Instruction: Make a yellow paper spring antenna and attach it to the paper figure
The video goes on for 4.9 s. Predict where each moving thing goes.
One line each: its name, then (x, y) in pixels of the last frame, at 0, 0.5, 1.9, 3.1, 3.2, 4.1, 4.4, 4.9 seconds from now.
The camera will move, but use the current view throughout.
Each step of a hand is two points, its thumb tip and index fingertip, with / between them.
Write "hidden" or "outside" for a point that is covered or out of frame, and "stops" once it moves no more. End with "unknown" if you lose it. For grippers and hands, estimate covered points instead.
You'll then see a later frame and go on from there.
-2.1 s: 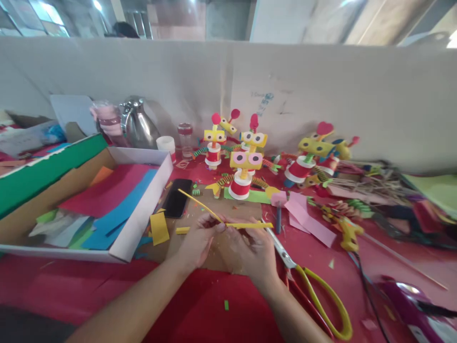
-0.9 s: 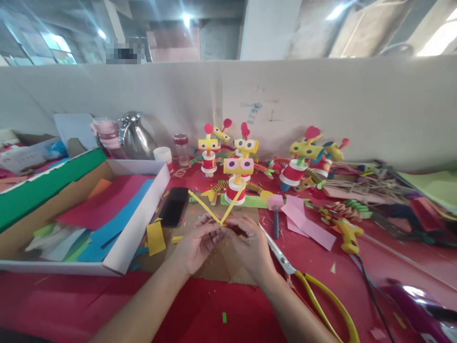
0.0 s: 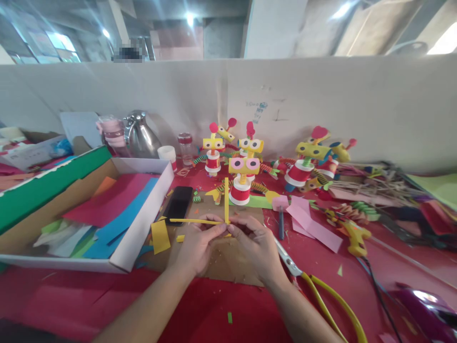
yellow paper strips joined in a V: (226, 223) (228, 225) (226, 225) (224, 232) (225, 232) (230, 223) stops
right hand: (231, 226)/(227, 220) (232, 225)/(227, 221) (230, 227)/(225, 222) (231, 234)/(221, 238) (231, 234)/(222, 238) (233, 225)/(226, 222) (234, 225)/(226, 223) (233, 226)/(224, 226)

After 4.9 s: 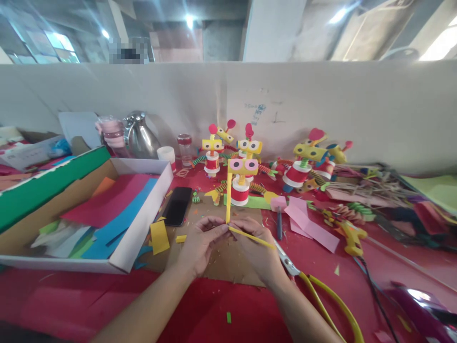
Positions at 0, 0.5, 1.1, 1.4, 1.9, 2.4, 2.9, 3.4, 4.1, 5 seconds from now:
right hand: (231, 226)/(223, 226) (232, 224)/(225, 219) (224, 233)/(224, 228) (230, 230)/(224, 228) (231, 226)/(226, 222) (231, 225)/(224, 221) (232, 226)/(224, 221) (228, 229)/(220, 222) (232, 226)/(224, 221) (230, 229)/(223, 228)

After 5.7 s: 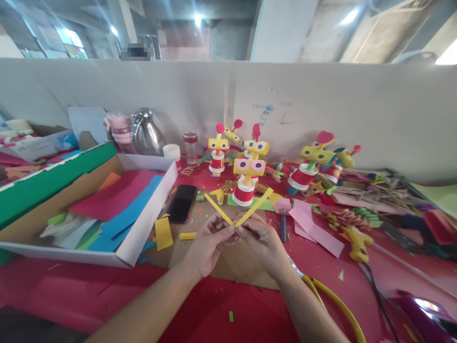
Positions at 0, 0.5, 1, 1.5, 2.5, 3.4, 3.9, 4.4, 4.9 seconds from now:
left hand: (235, 228)/(230, 220) (236, 229)/(228, 218) (233, 227)/(225, 219) (233, 227)/(230, 223) (231, 224)/(227, 220) (230, 224)/(227, 219) (236, 236)/(228, 231) (233, 228)/(228, 220) (234, 229)/(228, 223)

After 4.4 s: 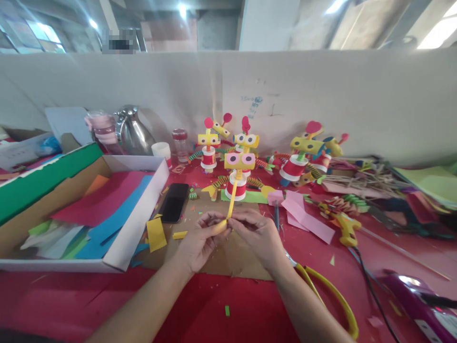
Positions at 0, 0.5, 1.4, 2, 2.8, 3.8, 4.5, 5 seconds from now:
right hand: (230, 220)/(225, 217) (229, 223)/(223, 217) (231, 219)/(222, 217) (224, 228)/(221, 224) (229, 224)/(221, 222) stops

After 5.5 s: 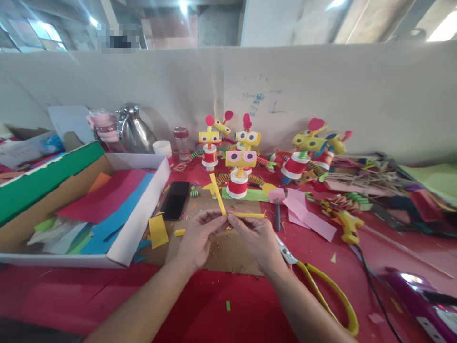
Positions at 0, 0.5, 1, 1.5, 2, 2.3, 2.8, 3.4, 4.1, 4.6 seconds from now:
yellow paper strips joined in a V: (226, 215) (222, 214) (223, 224) (221, 224) (222, 218) (228, 218) (232, 220) (231, 216) (226, 219) (224, 216)
left hand: (225, 218)/(222, 212) (221, 216)/(217, 211) (224, 225)/(217, 218) (222, 227)/(213, 218) (222, 220)/(216, 209) (223, 221)/(222, 212) (229, 224)/(227, 215) (227, 219)/(225, 211) stops
right hand: (230, 217)/(224, 210) (227, 219)/(224, 211) (231, 226)/(218, 227) (226, 227)/(220, 225) (228, 223)/(224, 216) (231, 219)/(227, 215) (234, 220)/(231, 218) (233, 216)/(224, 210) (230, 220)/(223, 215) (229, 219)/(221, 213)

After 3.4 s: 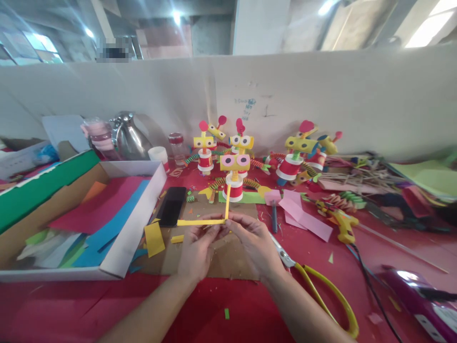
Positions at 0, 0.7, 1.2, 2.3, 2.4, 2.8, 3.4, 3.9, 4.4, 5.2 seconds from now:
yellow paper strips joined in a V: (226, 221) (222, 224) (220, 221) (220, 226) (220, 226) (219, 230) (219, 222) (223, 220) stops
left hand: (222, 224)/(220, 215) (221, 225)/(219, 217) (219, 222)/(217, 215) (220, 229)/(217, 221) (220, 228)/(217, 221) (221, 232)/(215, 224) (221, 224)/(217, 215) (221, 223)/(217, 209) (222, 225)/(219, 216) (221, 224)/(220, 216)
right hand: (228, 221)/(218, 215) (225, 225)/(217, 220) (224, 224)/(216, 219) (226, 228)/(218, 227) (226, 228)/(218, 227) (225, 229)/(216, 230) (225, 226)/(219, 222) stops

